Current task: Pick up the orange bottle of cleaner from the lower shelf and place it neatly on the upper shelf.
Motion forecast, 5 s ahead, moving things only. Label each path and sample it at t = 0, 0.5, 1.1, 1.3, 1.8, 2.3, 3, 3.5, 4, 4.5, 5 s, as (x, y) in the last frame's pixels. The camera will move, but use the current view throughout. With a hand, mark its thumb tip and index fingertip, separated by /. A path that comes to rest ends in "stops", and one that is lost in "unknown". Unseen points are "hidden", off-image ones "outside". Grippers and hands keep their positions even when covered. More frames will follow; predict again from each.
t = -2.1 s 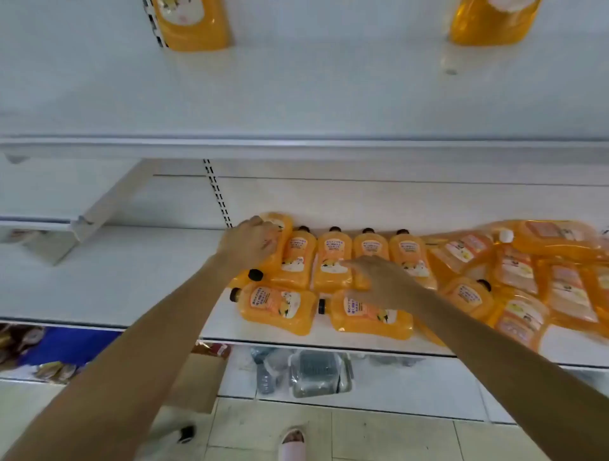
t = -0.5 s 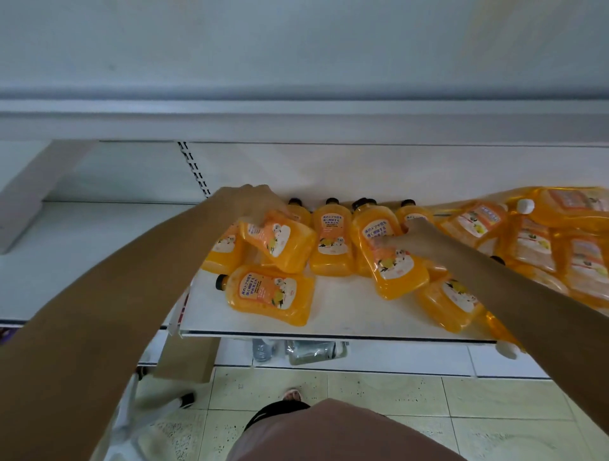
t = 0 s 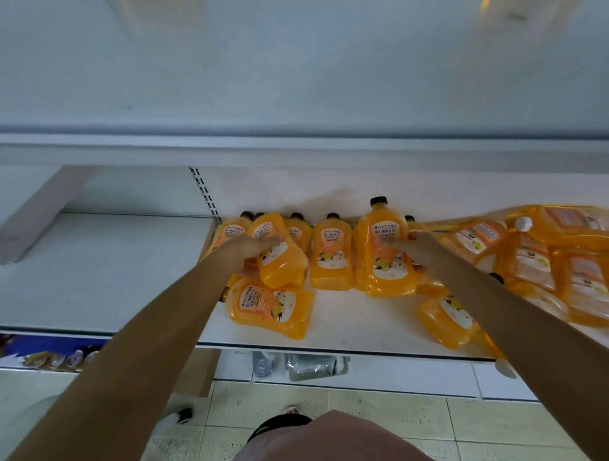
orange cleaner bottle with black cap: (277, 250) (270, 236) (243, 255) (194, 262) hidden outside outside outside outside stops
orange cleaner bottle with black cap: (386, 251) (403, 252) (403, 301) (419, 374) hidden outside outside outside outside stops
left hand: (290, 235)/(263, 247) (278, 247)/(267, 237) (225, 322)/(198, 274) (102, 438)/(22, 359) unknown
right hand: (374, 239)/(387, 239) (398, 245)/(402, 235) (398, 319)/(408, 283) (420, 453)/(431, 364) unknown

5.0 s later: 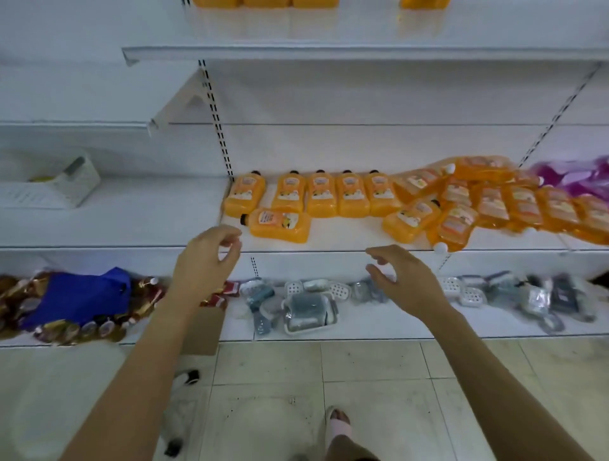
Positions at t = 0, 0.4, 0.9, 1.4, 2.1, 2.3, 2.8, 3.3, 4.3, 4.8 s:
orange cleaner bottle with black cap: (245, 194) (245, 194) (245, 194) (245, 194) (244, 210) (243, 210) (238, 197) (251, 181) outside outside
orange cleaner bottle with black cap: (278, 223) (278, 223) (278, 223) (278, 223) (287, 240) (287, 241) (302, 231) (343, 184) outside outside
left hand: (237, 242)/(240, 233) (264, 271)/(264, 267) (272, 240)/(270, 234) (239, 202)/(234, 198) (256, 205)/(238, 199) (251, 196)/(241, 198) (243, 191)/(235, 190) (257, 186)/(241, 172) outside outside
right hand: (369, 265)/(367, 251) (378, 278)/(375, 270) (350, 241)/(347, 238) (299, 210)/(302, 205) (293, 243)/(301, 212) (291, 246)/(297, 223) (297, 240)/(304, 225) (324, 198)/(334, 180) (339, 26)/outside outside

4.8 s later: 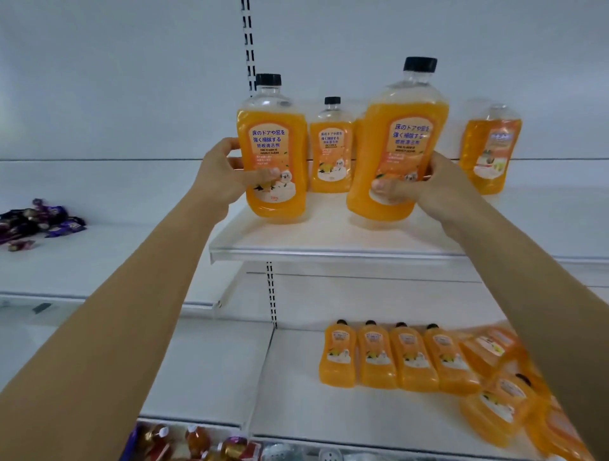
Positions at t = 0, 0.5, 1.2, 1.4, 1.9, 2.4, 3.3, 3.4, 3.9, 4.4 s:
orange cleaner bottle with black cap: (273, 157) (276, 154) (285, 156) (284, 156) (283, 169) (283, 169) hidden hidden hidden hidden
orange cleaner bottle with black cap: (398, 150) (349, 136) (337, 156) (335, 155) (330, 159) stops
orange cleaner bottle with black cap: (339, 355) (339, 355) (339, 355) (339, 355) (339, 355) (339, 355) (339, 355) (339, 355) (341, 349) (302, 369)
left hand: (279, 164)/(255, 142) (281, 161)/(264, 146) (292, 160)/(276, 143) (292, 160)/(271, 138) (271, 165)/(264, 145) (369, 401)/(357, 371) (350, 405)/(344, 393) (346, 382)/(340, 371) (353, 355)/(335, 339) (313, 374)/(298, 360)
right hand: (371, 178)/(391, 149) (327, 157)/(343, 137) (316, 175)/(340, 157) (308, 172)/(344, 156) (364, 194)/(371, 165) (543, 454)/(527, 420) outside/(475, 460) (462, 438)/(458, 431) (404, 364)/(399, 356) (370, 364)/(366, 352)

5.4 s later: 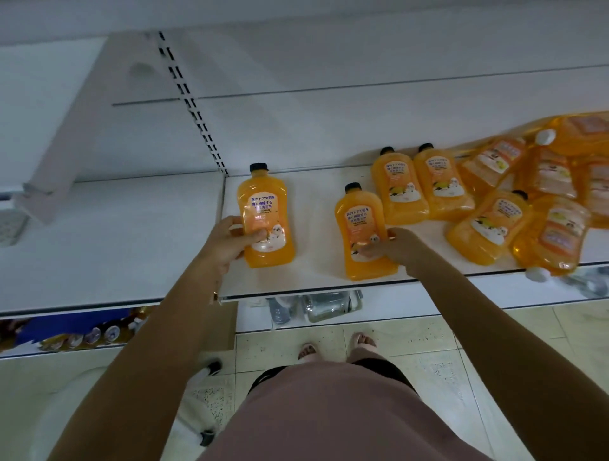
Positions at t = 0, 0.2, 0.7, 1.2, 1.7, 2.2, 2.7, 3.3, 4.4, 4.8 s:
orange cleaner bottle with black cap: (265, 218) (257, 207) (301, 288) hidden hidden hidden outside outside hidden hidden
orange cleaner bottle with black cap: (364, 233) (372, 230) (467, 279) hidden hidden outside outside outside stops
left hand: (266, 230)/(253, 221) (259, 224)/(243, 207) (297, 311)/(271, 281) unknown
right hand: (355, 252)/(364, 236) (363, 261)/(374, 234) (478, 384)/(465, 278) unknown

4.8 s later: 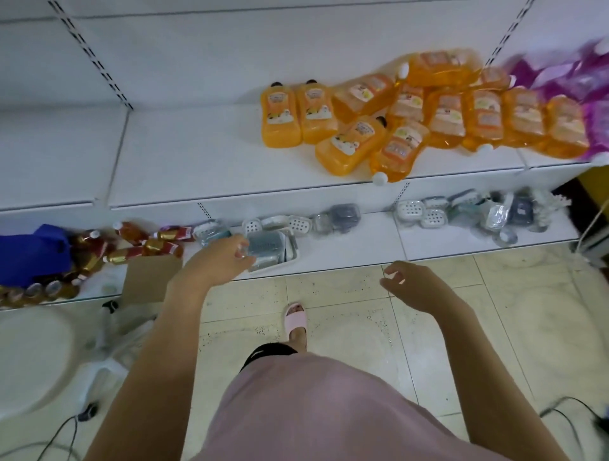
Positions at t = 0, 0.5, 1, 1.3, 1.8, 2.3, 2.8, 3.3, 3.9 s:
orange cleaner bottle with black cap: (280, 116) (280, 116) (272, 120) (245, 137) (246, 143) (242, 122) (237, 118) hidden hidden
orange cleaner bottle with black cap: (351, 144) (351, 144) (349, 145) (343, 153) (342, 152) (349, 137) (383, 144) (444, 76) outside
left hand: (255, 256)/(253, 242) (279, 119)/(273, 107) (282, 134)/(274, 120) (250, 138)/(244, 135) (256, 144)/(241, 150) (248, 131)/(235, 128) (248, 151)/(222, 121) unknown
right hand: (380, 278)/(383, 271) (372, 142)/(374, 134) (342, 144)/(351, 130) (332, 150)/(343, 142) (325, 145)/(373, 130) (335, 140)/(363, 133) (373, 177)/(393, 138) (421, 181)/(486, 61) unknown

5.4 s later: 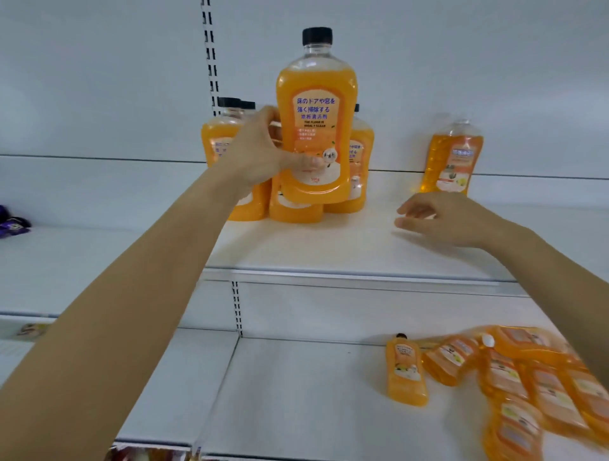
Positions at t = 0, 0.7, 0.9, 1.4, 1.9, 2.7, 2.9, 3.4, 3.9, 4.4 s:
orange cleaner bottle with black cap: (317, 126) (372, 170) (372, 170) (369, 169) (420, 199) hidden hidden hidden hidden hidden
orange cleaner bottle with black cap: (405, 370) (405, 370) (405, 370) (405, 370) (405, 370) (405, 370) (405, 370) (406, 367) (386, 393) (383, 398)
orange cleaner bottle with white cap: (515, 431) (515, 431) (515, 431) (515, 431) (515, 431) (515, 431) (515, 431) (515, 429) (507, 439) (489, 432)
left hand: (329, 160)/(300, 116) (377, 197)/(337, 126) (360, 211)/(372, 133) (357, 202)/(362, 140) (418, 328)/(400, 301) outside/(377, 453) (390, 407)/(383, 393) (422, 371)/(389, 355) (409, 396)/(365, 379) (388, 388)/(368, 388)
right hand: (393, 221)/(396, 215) (420, 234)/(414, 229) (419, 233)/(413, 227) (427, 229)/(419, 227) (528, 337)/(505, 311) outside outside (500, 421)/(492, 413) (518, 433)/(499, 410) (499, 428)/(490, 399)

